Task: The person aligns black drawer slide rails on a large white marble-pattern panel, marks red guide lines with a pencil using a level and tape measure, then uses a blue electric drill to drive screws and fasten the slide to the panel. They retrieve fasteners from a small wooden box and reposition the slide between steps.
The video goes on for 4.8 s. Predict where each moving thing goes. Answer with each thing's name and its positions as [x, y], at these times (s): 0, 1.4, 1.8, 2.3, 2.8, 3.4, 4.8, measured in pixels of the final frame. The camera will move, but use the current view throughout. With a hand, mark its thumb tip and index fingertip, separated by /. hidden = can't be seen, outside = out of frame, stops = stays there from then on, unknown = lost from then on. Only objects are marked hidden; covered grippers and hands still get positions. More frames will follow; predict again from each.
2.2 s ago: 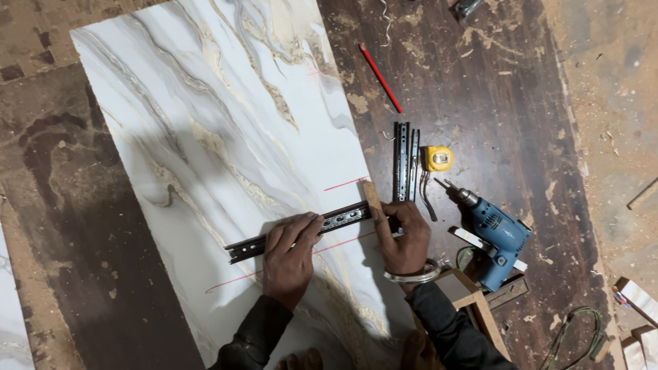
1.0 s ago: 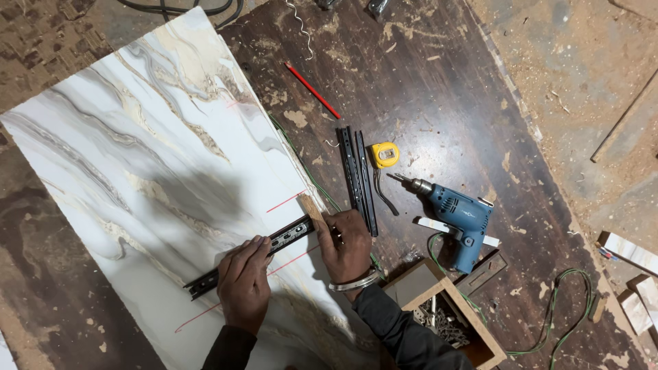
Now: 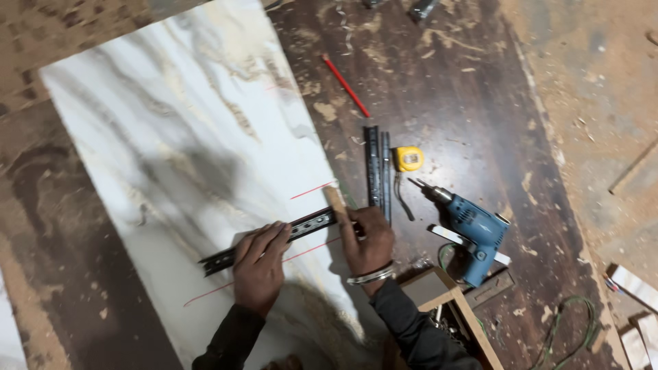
small wooden strip: [338, 208] [375, 204] [358, 205] stops
right hand: [343, 216]/[348, 212] [396, 202]/[398, 196] [326, 216]/[349, 187] [317, 218]/[341, 179] [330, 214]/[351, 185] [349, 208]/[362, 195] [424, 312]/[437, 300]

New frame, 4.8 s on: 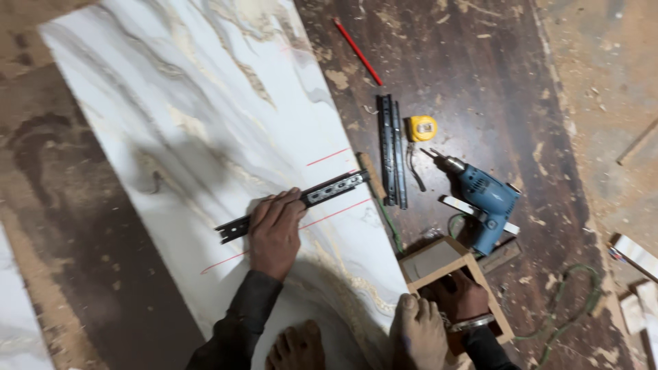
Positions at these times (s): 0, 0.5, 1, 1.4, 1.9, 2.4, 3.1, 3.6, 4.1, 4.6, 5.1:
blue electric drill: [485, 192] [485, 192] [485, 192] [485, 192] [485, 192] [485, 192] [485, 192] [485, 191] [489, 185] [484, 179] [376, 170]
small dark screw: hidden hidden hidden [433, 152] hidden hidden [418, 151] [415, 149] [415, 153] [392, 158] hidden
left hand: [302, 208]/[302, 204] [299, 207]/[299, 203] [301, 207]/[300, 202] [302, 207]/[300, 203] [301, 209]/[299, 204] [300, 209]/[300, 205] [301, 209]/[300, 203] [302, 208]/[300, 204] [301, 209]/[301, 203] [302, 205]/[302, 196] [299, 207]/[311, 187]
right hand: [434, 281]/[446, 270] [429, 275]/[440, 267] [447, 278]/[448, 269] [446, 150]/[447, 147] [421, 145]/[425, 140] [421, 145]/[425, 143] [451, 171]/[469, 149] [473, 209]/[508, 196] [487, 198]/[492, 184] [497, 204]/[484, 191] [408, 191]/[389, 148]

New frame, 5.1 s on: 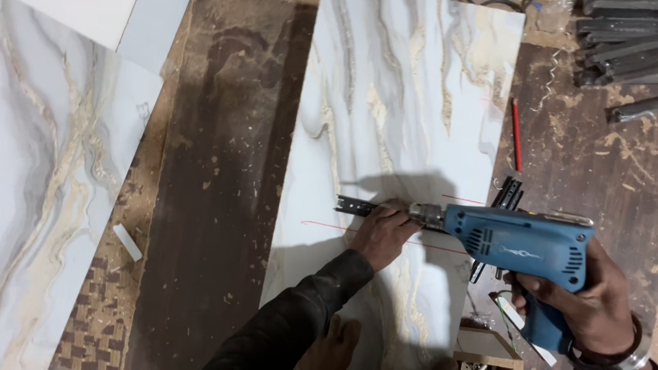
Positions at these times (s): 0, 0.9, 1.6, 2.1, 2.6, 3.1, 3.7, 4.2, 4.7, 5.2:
blue electric drill: [517, 245] [460, 235] [451, 234] [450, 235] [433, 232] [414, 228] [399, 224] [406, 224] stops
left hand: [399, 228]/[422, 219] [405, 228]/[414, 222] [402, 229]/[404, 222] [406, 230]/[409, 221] [410, 234]/[415, 226] [404, 233]/[411, 227] [411, 230]/[418, 224] [410, 232]/[415, 229] stops
right hand: [535, 279]/[538, 234] [487, 268]/[493, 224] [480, 267]/[483, 221] [479, 271]/[483, 222] [458, 268]/[474, 209] [446, 264]/[447, 191] [442, 261]/[429, 184] [446, 260]/[439, 183] stops

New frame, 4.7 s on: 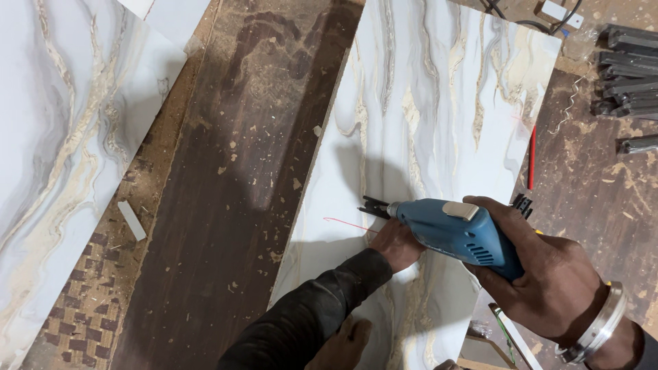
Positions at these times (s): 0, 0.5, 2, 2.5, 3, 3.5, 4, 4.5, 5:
blue electric drill: [459, 233] [459, 234] [420, 221] [414, 222] [412, 222] [410, 225] [443, 242] outside outside
left hand: [424, 242]/[427, 237] [419, 241]/[423, 239] [439, 241]/[436, 228] [431, 236]/[434, 223] [434, 235]/[435, 225] [437, 232]/[439, 227] [426, 228]/[437, 212] outside/[482, 369] outside
right hand: [474, 271]/[477, 194] [472, 271]/[474, 196] [451, 245]/[408, 189] [447, 242]/[398, 190] [447, 241]/[400, 193] [441, 234]/[395, 196] [492, 281]/[451, 220] outside/[453, 353] outside

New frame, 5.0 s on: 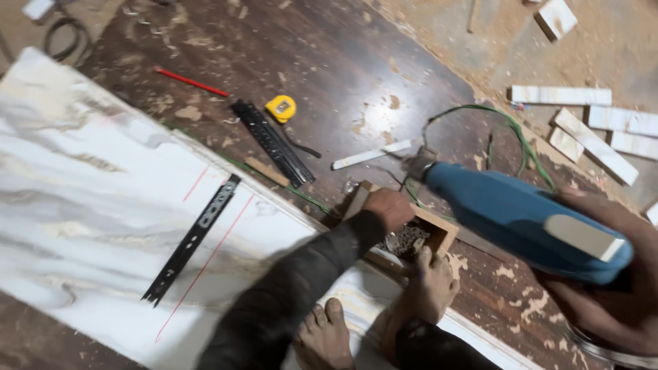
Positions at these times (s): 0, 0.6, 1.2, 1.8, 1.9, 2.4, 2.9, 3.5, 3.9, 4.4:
blue electric drill: [519, 218] [480, 203] [484, 225] [431, 199] [404, 197] [331, 185] [321, 161] [321, 152] [291, 167] [281, 179]
small dark screw: hidden hidden hidden hidden hidden [233, 191] [221, 184] [220, 181] [203, 195] [206, 203]
left hand: [400, 215]/[396, 217] [385, 234]/[382, 235] [386, 232]/[384, 234] [320, 194]/[325, 190] [299, 193]/[305, 187] [222, 192]/[233, 188] [200, 182]/[224, 179] [216, 244]/[200, 226] [200, 253]/[190, 245] [222, 240]/[210, 218]
right hand: [438, 270]/[455, 205] [494, 243]/[515, 174] [503, 265]/[517, 202] [457, 234]/[458, 177] [434, 230]/[430, 171] [357, 214]/[344, 149] [347, 187]/[329, 127] [343, 175]/[326, 121] [316, 186]/[286, 132] [307, 195]/[271, 141]

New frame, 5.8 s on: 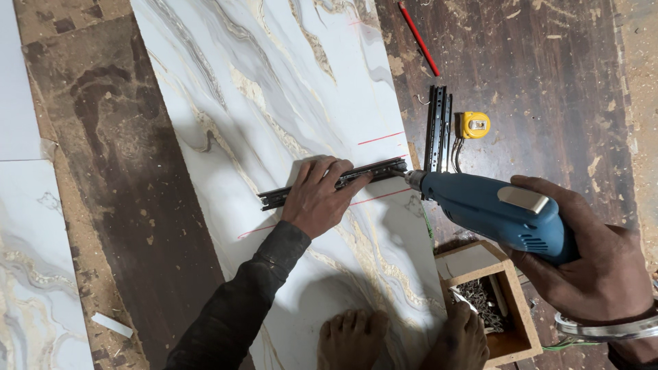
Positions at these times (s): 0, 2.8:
left hand: [346, 192]/[365, 176] [392, 194]/[391, 183]

